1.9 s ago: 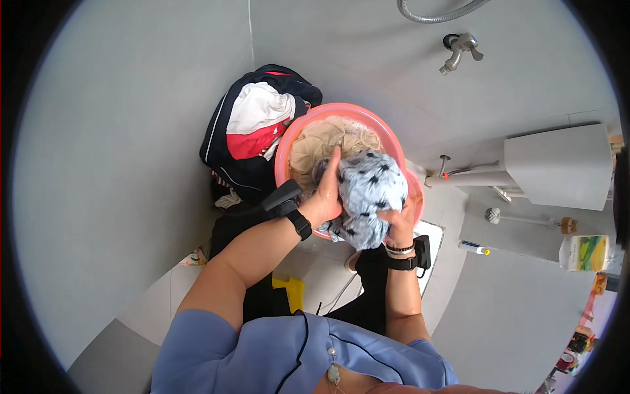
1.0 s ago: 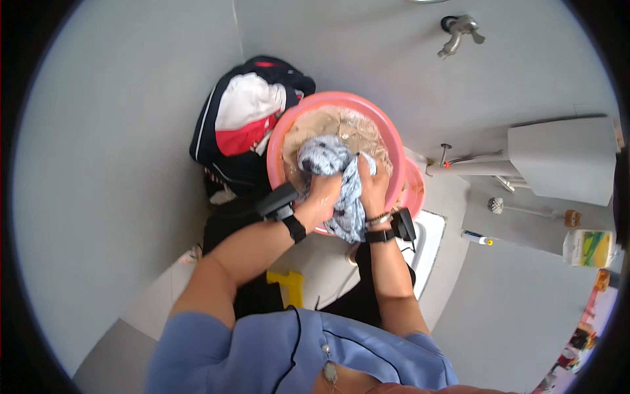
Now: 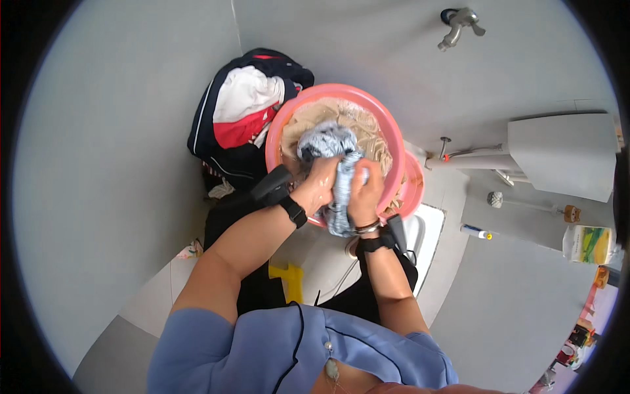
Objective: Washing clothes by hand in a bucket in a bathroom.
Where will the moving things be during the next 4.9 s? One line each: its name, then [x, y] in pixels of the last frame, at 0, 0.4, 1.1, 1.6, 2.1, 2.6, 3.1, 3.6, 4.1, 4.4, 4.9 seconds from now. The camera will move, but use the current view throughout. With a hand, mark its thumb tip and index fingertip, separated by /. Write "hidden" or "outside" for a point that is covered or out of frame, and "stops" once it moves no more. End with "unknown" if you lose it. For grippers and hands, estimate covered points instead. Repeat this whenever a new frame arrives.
light blue floral garment: [338, 167] [344, 172] [359, 178] [343, 170] [346, 161] [346, 167] [349, 183] [342, 191] [352, 187] [339, 173] [348, 175]
left hand: [341, 155]/[342, 162] [360, 185]/[352, 176] [340, 138]/[361, 140] [320, 113]/[332, 108] [345, 138]/[348, 141] [325, 118]/[348, 130] [345, 141]/[355, 144] [351, 142]/[356, 154] [353, 139]/[356, 150] [330, 122]/[334, 133] [316, 114]/[337, 123]
right hand: [343, 174]/[347, 166] [354, 181]/[359, 174] [370, 176]/[381, 147] [374, 183]/[378, 146] [326, 183]/[333, 172] [331, 187]/[336, 188] [359, 170]/[366, 145] [348, 165]/[349, 167] [373, 153]/[369, 154] [332, 178]/[343, 162] [388, 149]/[382, 142]

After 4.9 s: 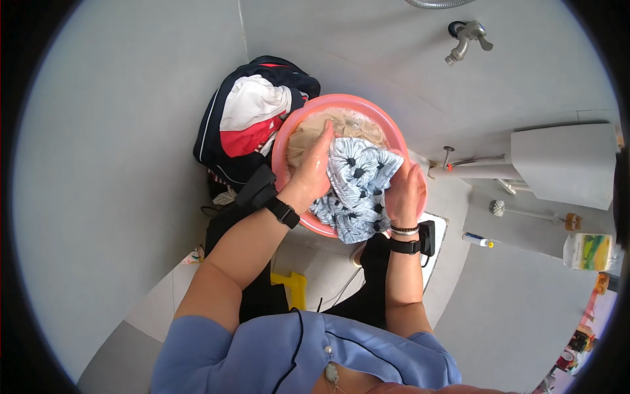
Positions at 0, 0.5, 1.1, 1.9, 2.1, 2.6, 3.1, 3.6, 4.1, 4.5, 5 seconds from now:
light blue floral garment: [356, 185] [360, 182] [364, 208] [403, 257] [404, 253] [350, 230] [345, 234] [363, 252] [350, 254] [365, 250] [355, 226]
left hand: [327, 124]/[347, 133] [347, 141]/[367, 156] [349, 173]/[355, 174] [378, 239]/[385, 230] [382, 182]/[398, 187] [312, 221]/[314, 188] [288, 217]/[289, 211] [291, 257]/[304, 233] [269, 224]/[290, 217] [338, 225]/[360, 209] [318, 191]/[348, 195]
right hand: [397, 160]/[391, 153] [335, 200]/[337, 190] [382, 251]/[387, 247] [494, 263]/[511, 251] [539, 250]/[553, 237] [412, 244]/[421, 233] [419, 257]/[429, 248] [433, 247]/[439, 240] [438, 250]/[431, 242] [415, 243]/[415, 230] [339, 232]/[361, 198]

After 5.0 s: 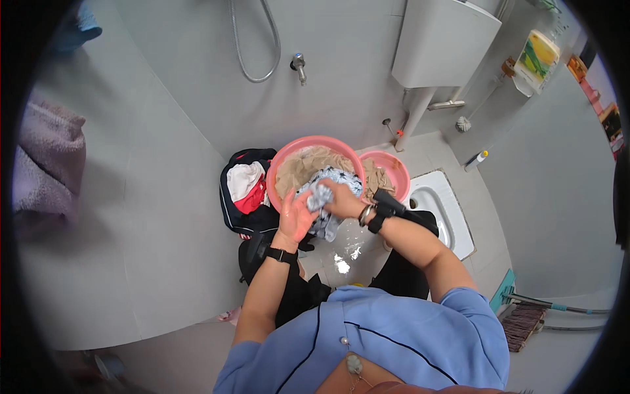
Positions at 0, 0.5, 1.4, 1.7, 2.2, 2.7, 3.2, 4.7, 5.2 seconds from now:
light blue floral garment: [328, 197] [329, 124] [315, 178] [293, 186] [286, 196] [298, 181] [310, 172] [309, 177] [306, 178]
left hand: [291, 188]/[312, 184] [292, 158]/[325, 161] [267, 179]/[265, 178] [318, 206]/[309, 175] [320, 220]/[309, 189] [329, 204]/[313, 170] [334, 190]/[326, 171] [306, 165]/[316, 166] [316, 171]/[323, 173]
right hand: [322, 206]/[319, 180] [353, 56]/[347, 46] [360, 155]/[364, 144] [332, 193]/[338, 172] [327, 201]/[330, 189] [347, 158]/[345, 155] [362, 126]/[354, 128] [329, 162]/[327, 160] [324, 168]/[324, 164]

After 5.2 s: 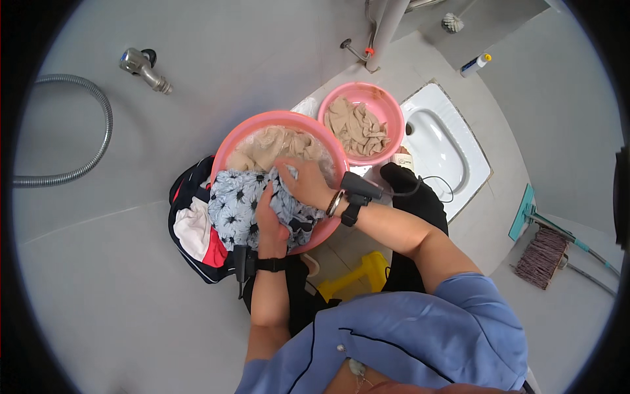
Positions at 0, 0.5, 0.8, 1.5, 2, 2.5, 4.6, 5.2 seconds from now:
left hand: [267, 183]/[278, 174] [256, 187]/[272, 177] [243, 193]/[258, 176] [260, 189]/[275, 175] [224, 184]/[257, 163] [238, 189]/[254, 164] [222, 193]/[235, 177] [227, 185]/[239, 178]
right hand: [275, 182]/[273, 172] [268, 199]/[259, 186] [261, 223]/[249, 208] [267, 197]/[261, 177] [297, 211]/[266, 204] [260, 170]/[249, 143] [236, 219]/[238, 214] [234, 221]/[230, 210]

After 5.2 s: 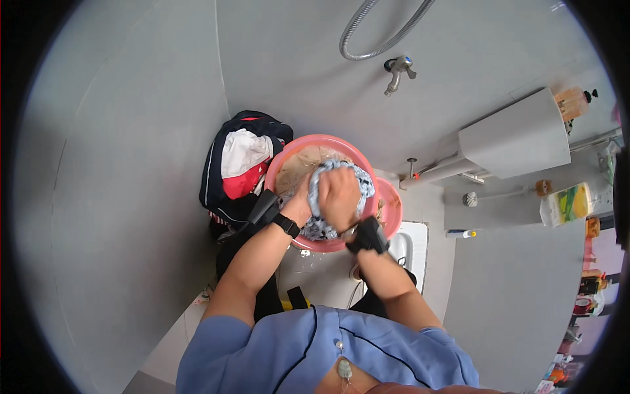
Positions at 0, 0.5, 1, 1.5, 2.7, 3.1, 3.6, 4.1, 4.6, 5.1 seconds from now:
light blue floral garment: [333, 195] [330, 202] [367, 179] [346, 184] [330, 200] [331, 205] [356, 185] [335, 202] [349, 185] [323, 187]
left hand: [323, 161]/[337, 166] [317, 147]/[341, 155] [362, 211]/[356, 159] [324, 160]/[335, 154] [326, 153]/[340, 158] [350, 176]/[356, 170] [341, 175]/[351, 162] [323, 162]/[336, 168] [346, 186]/[342, 173] [310, 164]/[314, 160]
right hand: [321, 182]/[328, 174] [327, 213]/[324, 175] [394, 146]/[402, 138] [371, 183]/[384, 165] [331, 196]/[338, 161] [340, 193]/[355, 171] [393, 167]/[410, 157] [317, 186]/[324, 184] [380, 127]/[381, 133] [351, 202]/[357, 197]

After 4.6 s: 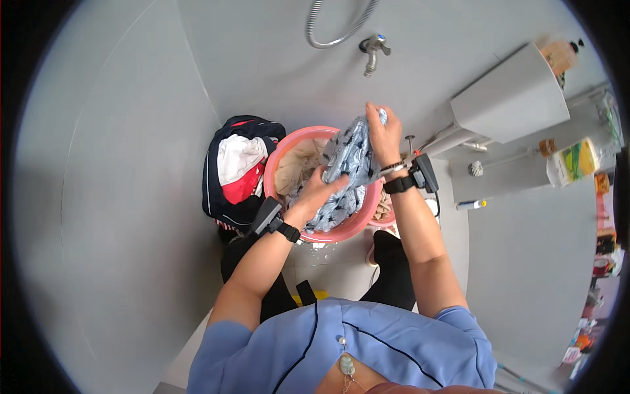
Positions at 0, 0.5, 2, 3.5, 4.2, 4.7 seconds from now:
light blue floral garment: [343, 172] [318, 178] [323, 177] [357, 179] [325, 192] [317, 197]
left hand: [340, 174]/[335, 161] [301, 158]/[305, 153] [300, 173]/[303, 172] [283, 175]/[268, 137] [309, 232]/[315, 194] [306, 232]/[313, 196]
right hand: [363, 108]/[366, 114] [349, 188]/[355, 183] [304, 193]/[310, 183] [382, 149]/[390, 134] [328, 213]/[325, 189] [329, 204]/[319, 191]

